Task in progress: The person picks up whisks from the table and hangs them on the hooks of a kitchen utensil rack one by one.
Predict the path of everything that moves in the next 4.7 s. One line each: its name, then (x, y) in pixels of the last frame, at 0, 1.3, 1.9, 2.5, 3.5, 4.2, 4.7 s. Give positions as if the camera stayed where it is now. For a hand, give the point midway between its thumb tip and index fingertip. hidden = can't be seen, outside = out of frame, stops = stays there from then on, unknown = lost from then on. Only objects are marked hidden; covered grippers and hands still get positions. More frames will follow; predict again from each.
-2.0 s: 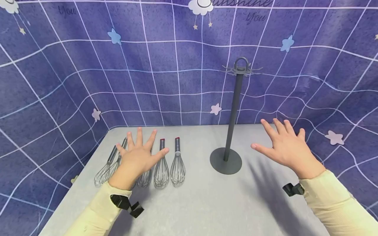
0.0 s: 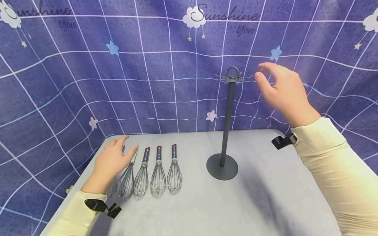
left hand: (128, 141) (101, 143) (99, 145) (99, 149) (97, 154) (97, 159) (99, 159)
right hand: (254, 69) (226, 64) (229, 67) stops

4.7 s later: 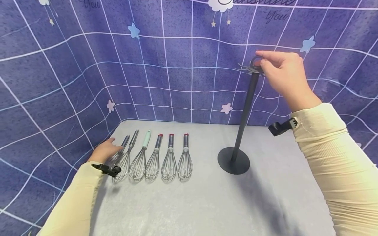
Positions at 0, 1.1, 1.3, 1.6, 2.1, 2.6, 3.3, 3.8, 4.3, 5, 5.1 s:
small stainless steel whisk: (119, 155) (118, 153) (117, 151) (116, 150) (115, 149) (117, 143) (124, 130) (133, 125) (136, 123) (140, 122) (141, 122)
left hand: (115, 142) (114, 146) (112, 150) (111, 150) (110, 147) (113, 140) (121, 127) (132, 120) (135, 118) (142, 115) (142, 115)

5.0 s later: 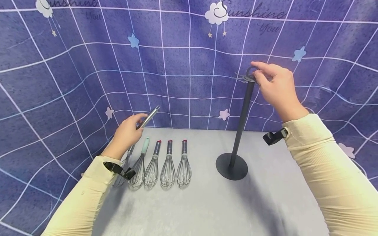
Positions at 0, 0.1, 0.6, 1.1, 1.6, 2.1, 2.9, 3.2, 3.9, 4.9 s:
small stainless steel whisk: (140, 128) (141, 128) (146, 127) (150, 124) (156, 122) (164, 118) (174, 112) (177, 111) (186, 107) (197, 105)
left hand: (141, 122) (141, 121) (146, 120) (151, 117) (156, 115) (164, 112) (172, 106) (175, 104) (186, 102) (197, 98)

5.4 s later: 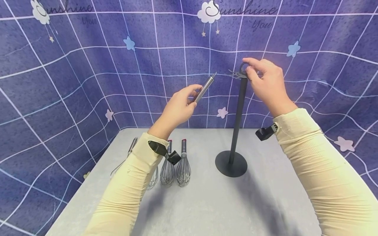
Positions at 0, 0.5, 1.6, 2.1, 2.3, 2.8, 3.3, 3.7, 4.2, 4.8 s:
small stainless steel whisk: (196, 102) (200, 100) (206, 103) (208, 104) (210, 105) (215, 106) (219, 106) (221, 106) (223, 107) (225, 107)
left hand: (196, 95) (199, 94) (206, 96) (208, 98) (210, 99) (213, 101) (216, 101) (217, 102) (220, 103) (222, 104)

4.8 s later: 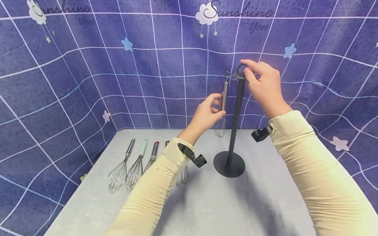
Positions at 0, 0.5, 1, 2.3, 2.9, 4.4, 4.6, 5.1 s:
left hand: (220, 105) (220, 106) (221, 106) (193, 108) (170, 113) (139, 122) (135, 125) (128, 134)

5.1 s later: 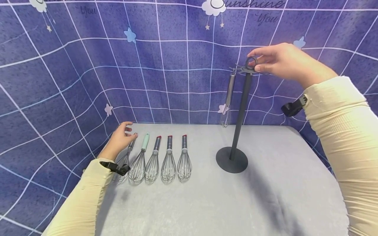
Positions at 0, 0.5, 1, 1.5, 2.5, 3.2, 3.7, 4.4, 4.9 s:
larger stainless steel whisk: (126, 157) (126, 157) (126, 157) (126, 157) (128, 153) (127, 151) (125, 149) (124, 139) (127, 136)
left hand: (131, 128) (126, 135) (126, 140) (129, 140) (126, 144) (124, 145) (122, 142) (123, 136) (126, 131)

